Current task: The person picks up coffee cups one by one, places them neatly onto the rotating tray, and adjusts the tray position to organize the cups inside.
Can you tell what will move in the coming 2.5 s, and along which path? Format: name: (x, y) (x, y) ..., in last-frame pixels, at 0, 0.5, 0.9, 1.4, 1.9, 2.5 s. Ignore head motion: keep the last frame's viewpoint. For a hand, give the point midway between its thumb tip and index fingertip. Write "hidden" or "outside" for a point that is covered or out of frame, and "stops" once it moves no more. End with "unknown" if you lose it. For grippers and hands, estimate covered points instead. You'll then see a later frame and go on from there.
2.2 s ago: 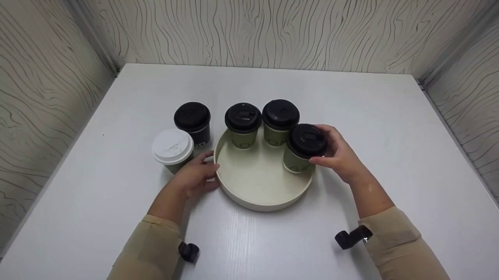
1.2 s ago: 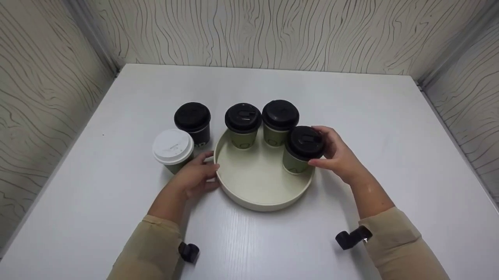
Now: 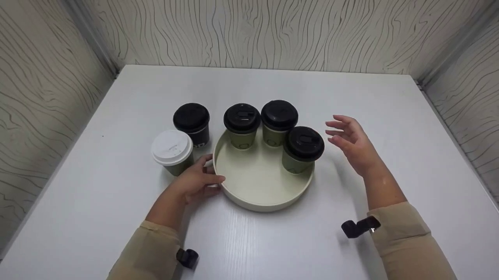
green cup with black lid: (301, 151) (301, 155) (301, 160) stops
green cup with black lid: (278, 123) (281, 125) (286, 127) (289, 129) stops
green cup with black lid: (242, 127) (245, 125) (251, 123) (253, 122) stops
left hand: (227, 173) (225, 167) (223, 160) (223, 157) (225, 165) (225, 167)

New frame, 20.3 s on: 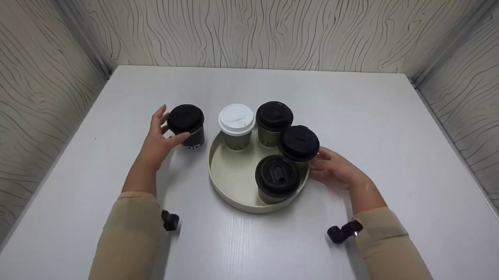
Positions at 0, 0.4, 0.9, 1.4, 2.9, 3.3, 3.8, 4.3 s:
black cup with white lettering and black lid: (188, 127) (188, 127) (187, 127) (187, 127) (187, 127) (183, 126) (189, 124) (203, 131)
left hand: (184, 126) (187, 126) (188, 125) (190, 125) (190, 128) (185, 126) (188, 124) (202, 132)

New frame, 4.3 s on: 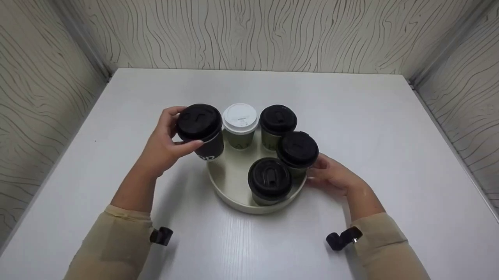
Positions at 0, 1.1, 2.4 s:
black cup with white lettering and black lid: (203, 132) (223, 151) (223, 156)
left hand: (202, 133) (225, 151) (224, 158)

